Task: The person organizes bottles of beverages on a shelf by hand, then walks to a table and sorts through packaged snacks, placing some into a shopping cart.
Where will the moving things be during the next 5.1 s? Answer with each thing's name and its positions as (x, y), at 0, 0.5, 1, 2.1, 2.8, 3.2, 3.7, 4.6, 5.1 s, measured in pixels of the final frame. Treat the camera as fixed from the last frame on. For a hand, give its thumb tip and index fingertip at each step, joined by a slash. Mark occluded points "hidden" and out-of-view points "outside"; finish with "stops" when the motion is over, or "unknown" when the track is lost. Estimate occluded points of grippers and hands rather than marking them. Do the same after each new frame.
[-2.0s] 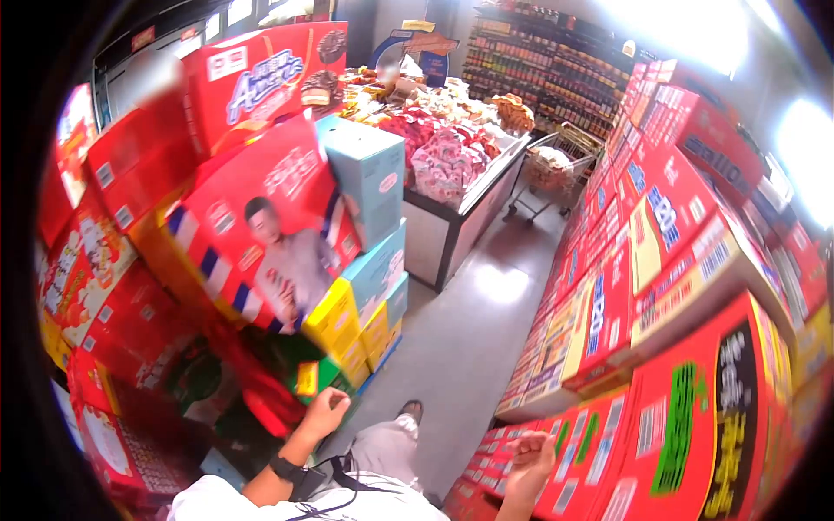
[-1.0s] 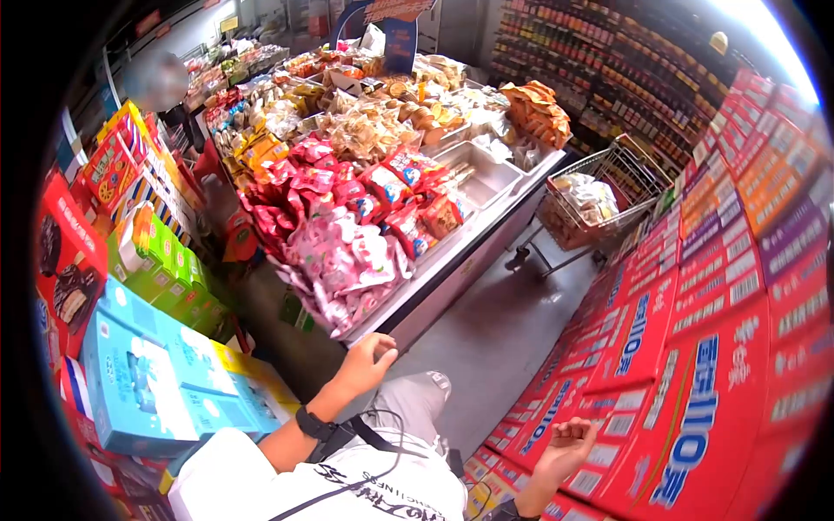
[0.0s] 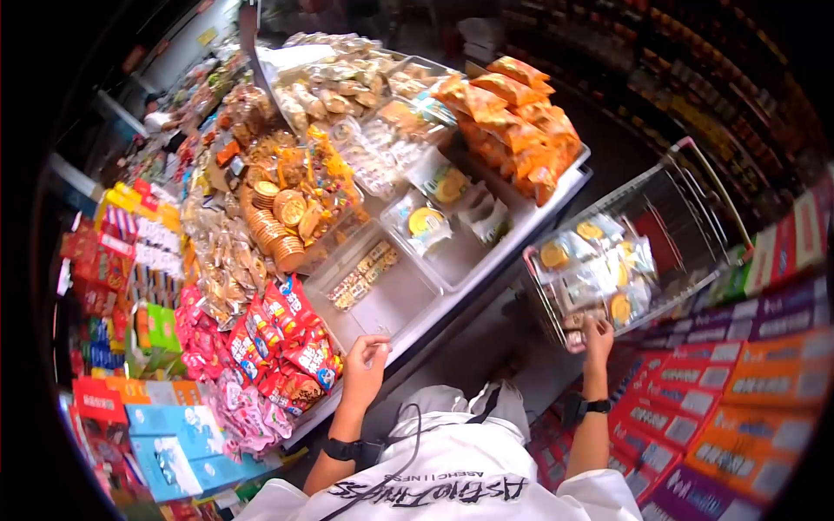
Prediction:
yellow swirl cake packet: (586, 284) (582, 275) (530, 251) (441, 217) (439, 232) (439, 227) (443, 233) (453, 239) hidden
yellow swirl cake packet: (555, 255) (555, 255) (555, 255) (555, 255) (555, 255) (555, 255) (554, 254) (544, 224) (461, 238)
left hand: (385, 348)/(385, 343) (415, 332)/(408, 325) (444, 305)/(432, 281) (432, 230)/(431, 233) (425, 235)/(424, 230) (425, 233)/(420, 228) (426, 236)/(420, 229) (439, 235)/(433, 230) (431, 241)/(425, 229)
right hand: (591, 316)/(598, 319) (585, 281)/(609, 278) (554, 240)/(556, 248) (429, 230)/(439, 238) (428, 251)/(439, 258) (490, 207)/(502, 216) (562, 251)/(576, 232) (556, 223)/(549, 205) (470, 231)/(454, 223)

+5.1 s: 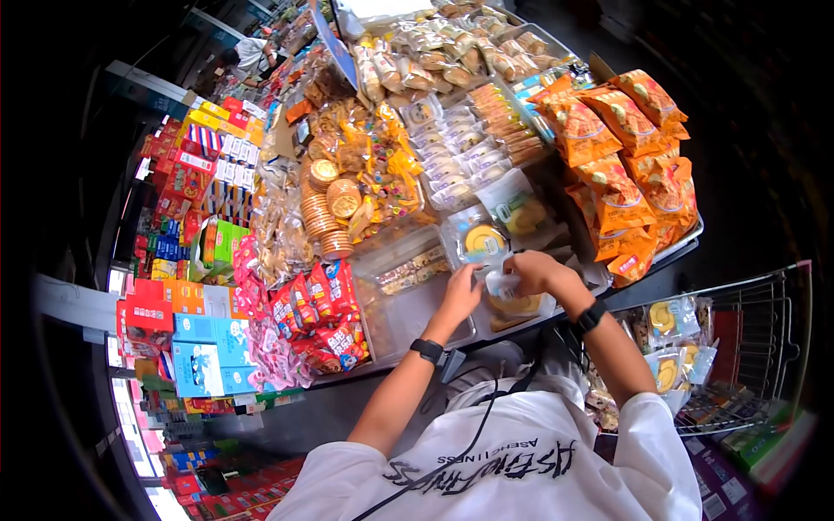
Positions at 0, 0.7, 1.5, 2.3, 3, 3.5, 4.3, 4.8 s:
yellow swirl cake packet: (511, 293) (498, 274) (510, 290) (510, 290) hidden hidden hidden hidden
yellow swirl cake packet: (669, 319) (669, 319) (670, 316) (684, 299) (508, 297) (508, 289) (512, 294) (512, 296)
left hand: (480, 281)/(479, 267) (498, 316)/(493, 284) (493, 284)/(483, 270) (500, 284)/(495, 273) (501, 299)/(495, 288) (498, 297)/(495, 290) (505, 300)/(499, 286) (507, 307)/(500, 289)
right hand: (521, 295)/(509, 275) (508, 295)/(506, 291) (652, 322)/(668, 318) (669, 320)/(693, 308) (524, 302)/(528, 289) (521, 302)/(524, 294) (669, 339)/(680, 336) (648, 373)/(681, 373)

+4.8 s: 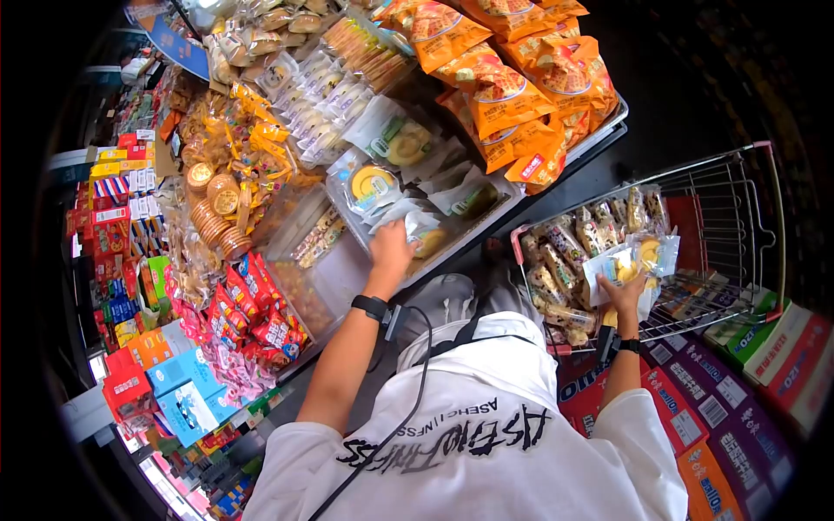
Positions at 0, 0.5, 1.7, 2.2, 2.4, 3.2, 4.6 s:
yellow swirl cake packet: (616, 271) (604, 263) (424, 243) (425, 230) stops
yellow swirl cake packet: (655, 253) (655, 253) (655, 253) (655, 253) (655, 253) (658, 254) (336, 191)
left hand: (418, 245)/(403, 229) (410, 237)/(396, 222) (414, 256)/(416, 238) (404, 235)/(402, 230) (398, 245)/(393, 235) (387, 256)/(377, 243) (356, 235)/(347, 227)
right hand: (601, 277)/(640, 271) (604, 269)/(602, 284) (430, 256)/(442, 246) (572, 266)/(586, 256) (577, 302)/(589, 276) (643, 255)/(643, 259) (363, 178)/(364, 165)

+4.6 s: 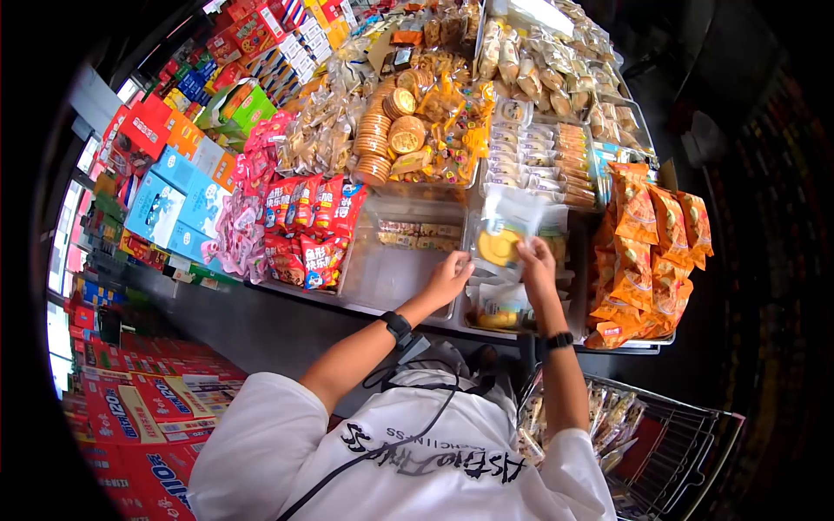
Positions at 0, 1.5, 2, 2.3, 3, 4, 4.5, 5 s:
wire shopping cart: (628, 443) (628, 443) (628, 443) (628, 443) (628, 443) (628, 443) (604, 459) (556, 445)
yellow swirl cake packet: hidden (573, 462) (611, 374) (539, 264) (496, 247) (491, 253) stops
left hand: (472, 268)/(467, 257) (482, 276)/(481, 270) (534, 328)/(538, 284) (527, 314)/(516, 258) (488, 242)/(484, 230) (477, 261)/(472, 241) (493, 408)/(507, 410) (428, 461)/(442, 454)
right hand: (520, 244)/(523, 237) (574, 455)/(564, 456) (595, 395)/(615, 368) (510, 283)/(553, 252) (499, 268)/(520, 257) (529, 251)/(538, 245) (586, 166)/(598, 160) (662, 148)/(682, 146)

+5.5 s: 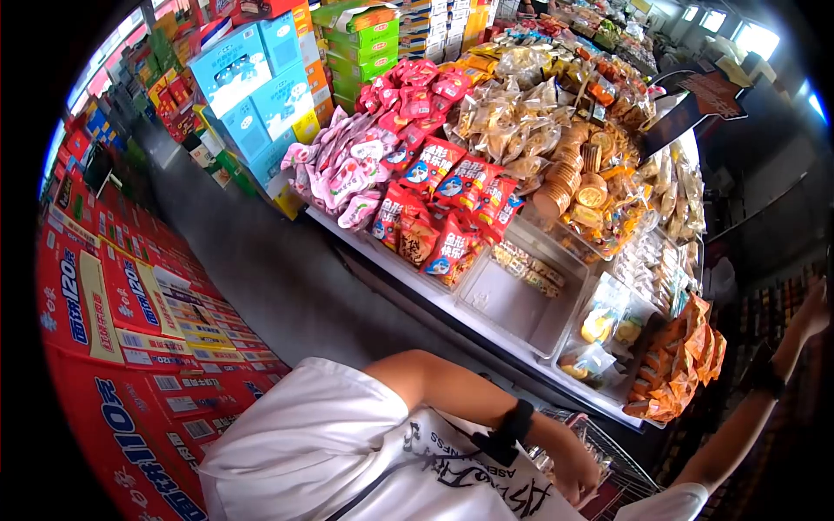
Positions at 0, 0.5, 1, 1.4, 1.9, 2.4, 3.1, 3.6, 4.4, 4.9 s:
wire shopping cart: (593, 469) (600, 479) (602, 486) (608, 485) (614, 487) (614, 487) (592, 484) (569, 485) (548, 474) (548, 474)
yellow swirl cake packet: hidden hidden hidden hidden hidden (501, 506) (501, 506) (501, 506) (501, 506) (522, 486)
left hand: (568, 503)/(564, 498) (551, 495)/(546, 494) (570, 445)/(567, 432) (586, 428)/(582, 419) (601, 416)/(595, 412) (615, 408)/(606, 408) (591, 399)/(582, 399) (561, 383)/(552, 384) (549, 367)/(541, 370) (544, 379)/(536, 378)

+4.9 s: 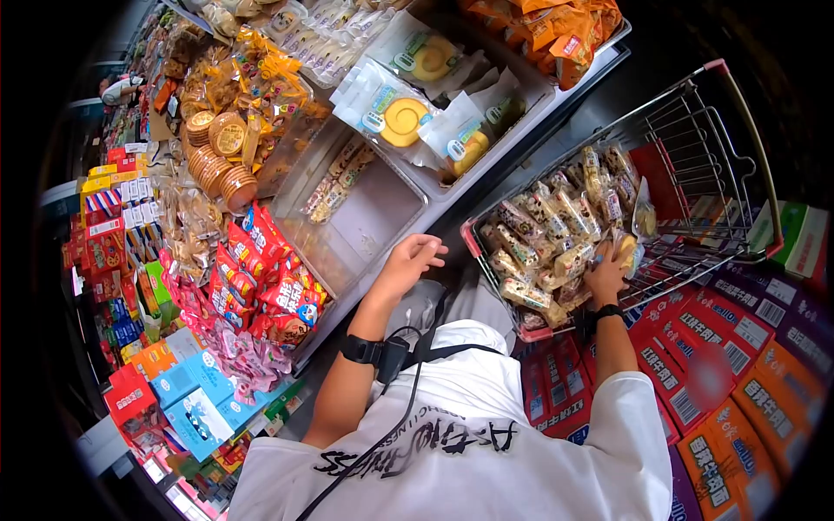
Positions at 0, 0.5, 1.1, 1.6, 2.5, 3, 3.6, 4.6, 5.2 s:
yellow swirl cake packet: (623, 254) (616, 257) (477, 147) (440, 147) (465, 115) (437, 139) (435, 141) (434, 149) (434, 149)
swirl cake packet: hidden hidden (631, 244) (631, 244) (631, 244) (631, 244) (631, 244) (616, 158) (368, 89)
left hand: (435, 242)/(440, 241) (430, 237)/(436, 237) (466, 208)/(436, 143) (415, 145)/(419, 148) (445, 135)/(435, 105) (413, 158)/(418, 129) (415, 157)/(404, 139) (411, 144)/(392, 112) (321, 111)/(314, 97)
right hand: (593, 273)/(611, 245) (625, 256)/(632, 257) (535, 149)/(528, 147) (476, 151)/(501, 128) (466, 137)/(500, 89) (426, 186)/(451, 124) (436, 184)/(437, 146) (632, 187)/(635, 161) (409, 85)/(408, 80)

